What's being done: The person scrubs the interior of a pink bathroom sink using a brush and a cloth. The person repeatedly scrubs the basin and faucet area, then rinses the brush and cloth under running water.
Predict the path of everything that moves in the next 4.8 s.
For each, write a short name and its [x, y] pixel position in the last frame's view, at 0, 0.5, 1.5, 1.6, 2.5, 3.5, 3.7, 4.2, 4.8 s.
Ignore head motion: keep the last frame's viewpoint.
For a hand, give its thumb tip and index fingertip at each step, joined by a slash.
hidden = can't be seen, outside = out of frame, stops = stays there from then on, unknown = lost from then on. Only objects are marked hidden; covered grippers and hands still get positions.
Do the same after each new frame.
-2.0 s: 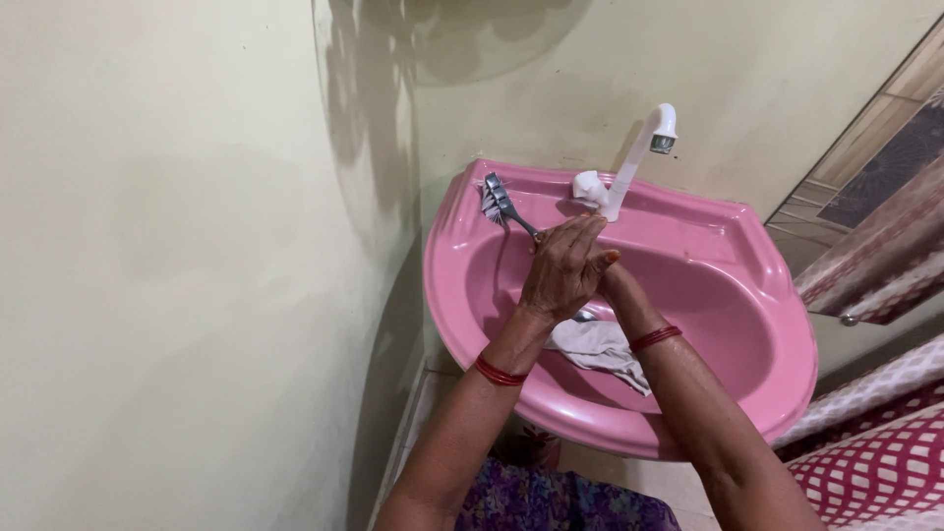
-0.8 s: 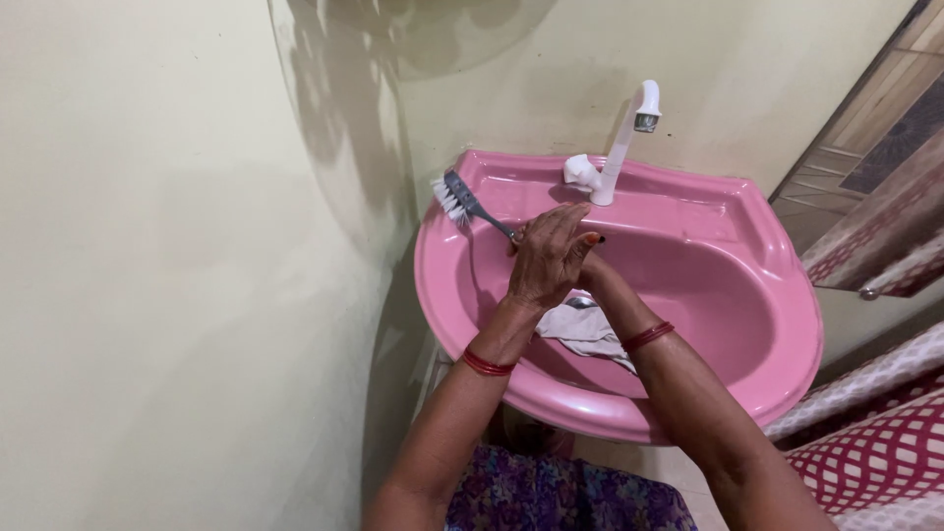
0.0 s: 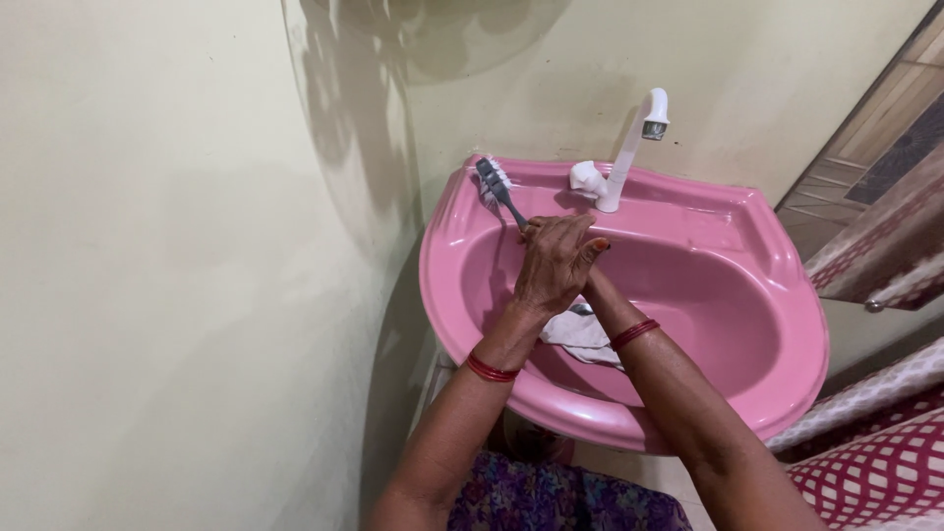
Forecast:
grey scrub brush with white bristles: [513, 211] [541, 203] [542, 204] [537, 207] [529, 215] [516, 219] [542, 203] [544, 201] [546, 213]
left hand: [602, 244]/[590, 219] [602, 243]/[591, 220] [606, 241]/[590, 219] [604, 242]/[588, 220] [601, 242]/[588, 220] [604, 244]/[587, 219] [602, 245]/[586, 222] [586, 241]/[555, 218] [585, 241]/[557, 220]
right hand: [545, 230]/[534, 235] [566, 215]/[551, 227] [558, 227]/[542, 230] [543, 233]/[537, 232] [545, 238]/[531, 241] [544, 236]/[532, 233] [548, 231]/[538, 231] [545, 227]/[537, 235] [557, 229]/[551, 248]

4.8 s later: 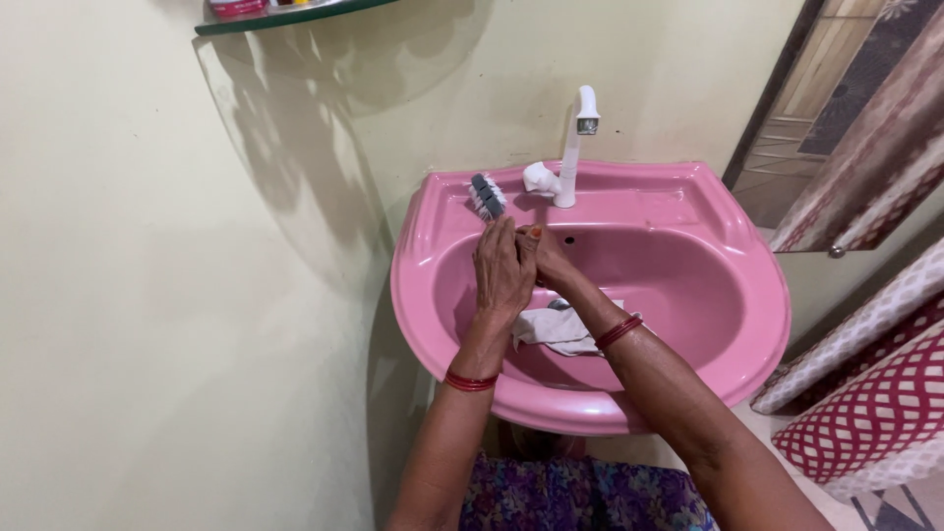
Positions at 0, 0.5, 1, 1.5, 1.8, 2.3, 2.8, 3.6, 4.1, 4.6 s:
grey scrub brush with white bristles: [497, 212] [621, 237] [617, 193] [606, 189] [654, 188] [656, 189] [671, 193] [706, 191] [713, 187] [690, 189]
left hand: [534, 233]/[508, 218] [537, 234]/[512, 223] [604, 245]/[585, 213] [609, 275]/[602, 235] [609, 274]/[599, 240] [611, 268]/[601, 235] [613, 270]/[601, 236] [614, 271]/[600, 239] stops
right hand: [510, 227]/[509, 245] [639, 247]/[636, 265] [633, 204]/[625, 221] [627, 201]/[618, 216] [673, 198]/[658, 215] [672, 201]/[658, 217] [685, 209]/[672, 223] [712, 205]/[700, 220] [720, 198]/[704, 214] [699, 201]/[686, 218]

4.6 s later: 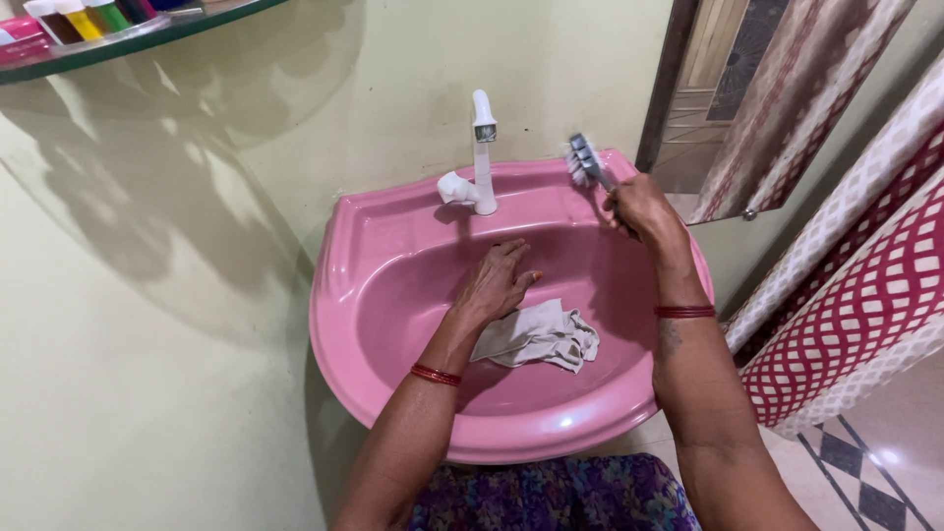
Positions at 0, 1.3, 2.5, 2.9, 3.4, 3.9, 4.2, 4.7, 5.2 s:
grey scrub brush with white bristles: [605, 181] [635, 173] [587, 209] [575, 214] [573, 214] [611, 207] [588, 211] [630, 213] [690, 218]
left hand: [538, 277]/[524, 248] [535, 274]/[520, 249] [536, 275]/[523, 258] [538, 277]/[525, 252] [539, 282]/[525, 268] [535, 282]/[521, 264] [539, 282]/[521, 259] stops
right hand: [614, 192]/[606, 210] [642, 183]/[630, 202] [603, 220]/[592, 238] [590, 221]/[579, 240] [581, 225]/[574, 244] [619, 218]/[607, 233] [603, 222]/[592, 237] [643, 221]/[633, 243] [712, 232]/[694, 250]

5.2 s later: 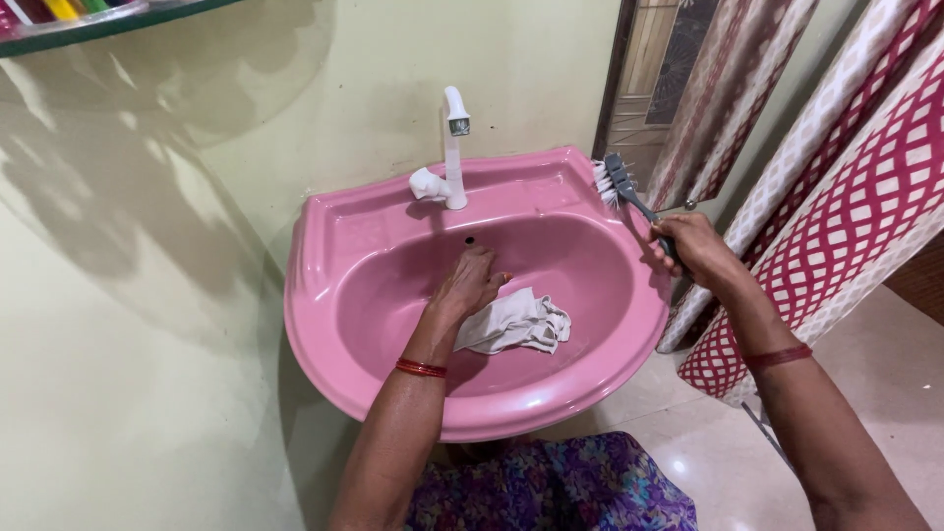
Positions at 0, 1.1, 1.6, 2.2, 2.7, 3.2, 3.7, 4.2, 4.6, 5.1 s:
grey scrub brush with white bristles: [643, 209] [677, 248] [638, 210] [645, 217] [597, 209] [655, 264] [677, 280] [696, 267] [701, 306] [709, 354]
left hand: [511, 274]/[490, 252] [511, 280]/[494, 276] [508, 277]/[490, 270] [515, 279]/[498, 263] [509, 279]/[491, 273] [513, 275]/[497, 259] [515, 260]/[507, 235] [601, 302]/[592, 270] [711, 421]/[689, 393] [713, 445]/[702, 400]
right hand: [663, 222]/[648, 239] [707, 266]/[689, 287] [655, 228]/[643, 245] [664, 229]/[651, 248] [613, 221]/[606, 241] [681, 283]/[668, 306] [702, 302]/[689, 323] [714, 286]/[698, 302] [729, 338]/[707, 354] [738, 383]/[716, 396]

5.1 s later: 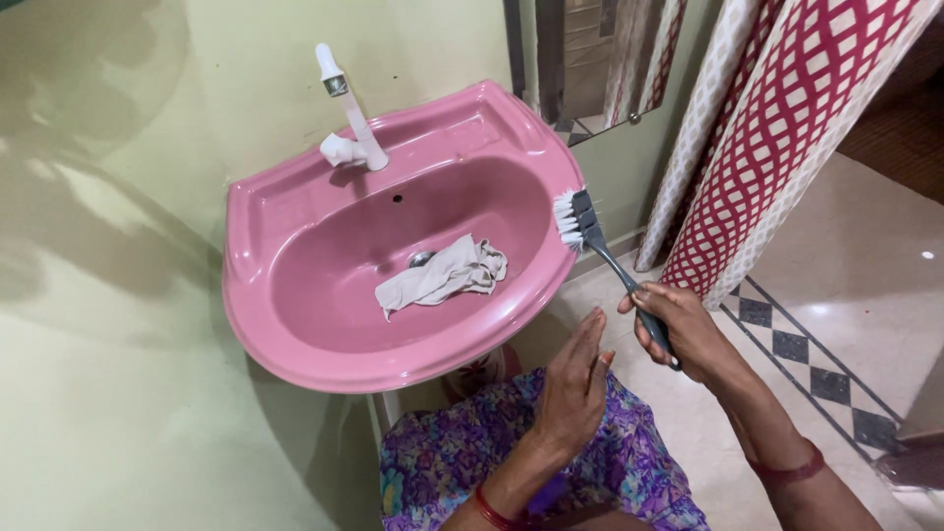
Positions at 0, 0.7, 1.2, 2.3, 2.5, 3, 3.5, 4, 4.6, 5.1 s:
grey scrub brush with white bristles: [615, 268] [562, 354] [588, 341] [401, 399] [365, 400] [362, 388] [302, 375] [242, 318] [288, 340] [284, 279]
left hand: [611, 353]/[603, 313] [584, 387]/[586, 351] [611, 371]/[610, 334] [430, 418]/[414, 388] [390, 415]/[368, 387] [380, 405]/[351, 372] [331, 390]/[292, 358] [279, 341]/[246, 302] [340, 518]/[302, 468] outside
right hand: [642, 291]/[625, 308] [613, 392]/[608, 414] [636, 367]/[632, 391] [446, 426]/[456, 432] [413, 415]/[416, 421] [417, 396]/[411, 377] [346, 384]/[337, 382] [268, 316]/[261, 328] [325, 339]/[315, 355] [306, 287]/[298, 295]

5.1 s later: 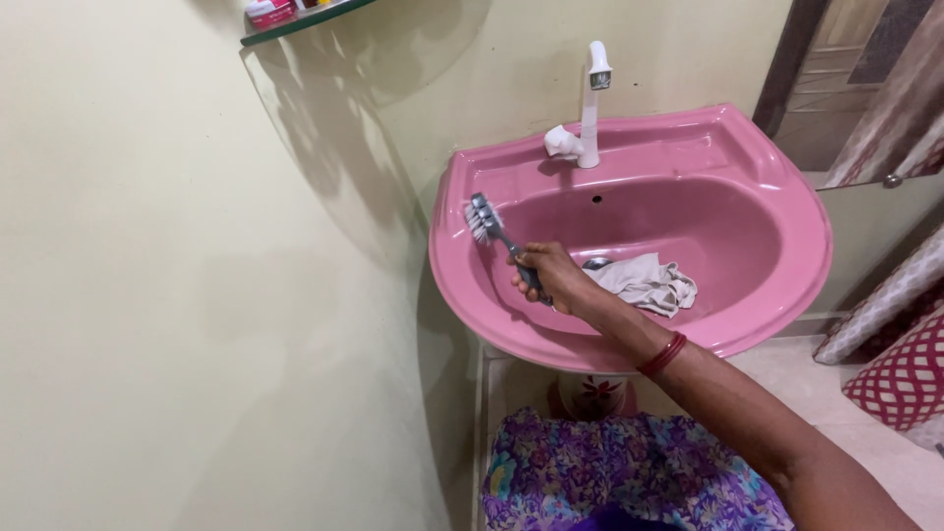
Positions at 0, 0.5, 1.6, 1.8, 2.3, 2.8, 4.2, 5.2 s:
grey scrub brush with white bristles: [509, 243] [531, 233] [516, 234] [538, 208] [523, 214] [507, 224] [550, 210] [636, 196]
left hand: outside/[597, 496] outside/[608, 496] [492, 245]/[496, 247] [486, 246]/[488, 249] [487, 249]/[490, 254] [491, 254]/[489, 252] [507, 251]/[502, 250] [523, 250]/[515, 252]
right hand: [525, 256]/[515, 261] [538, 247]/[529, 249] [525, 246]/[522, 260] [546, 222]/[540, 233] [534, 227]/[528, 240] [522, 232]/[514, 241] [561, 222]/[552, 231] [641, 213]/[631, 213]

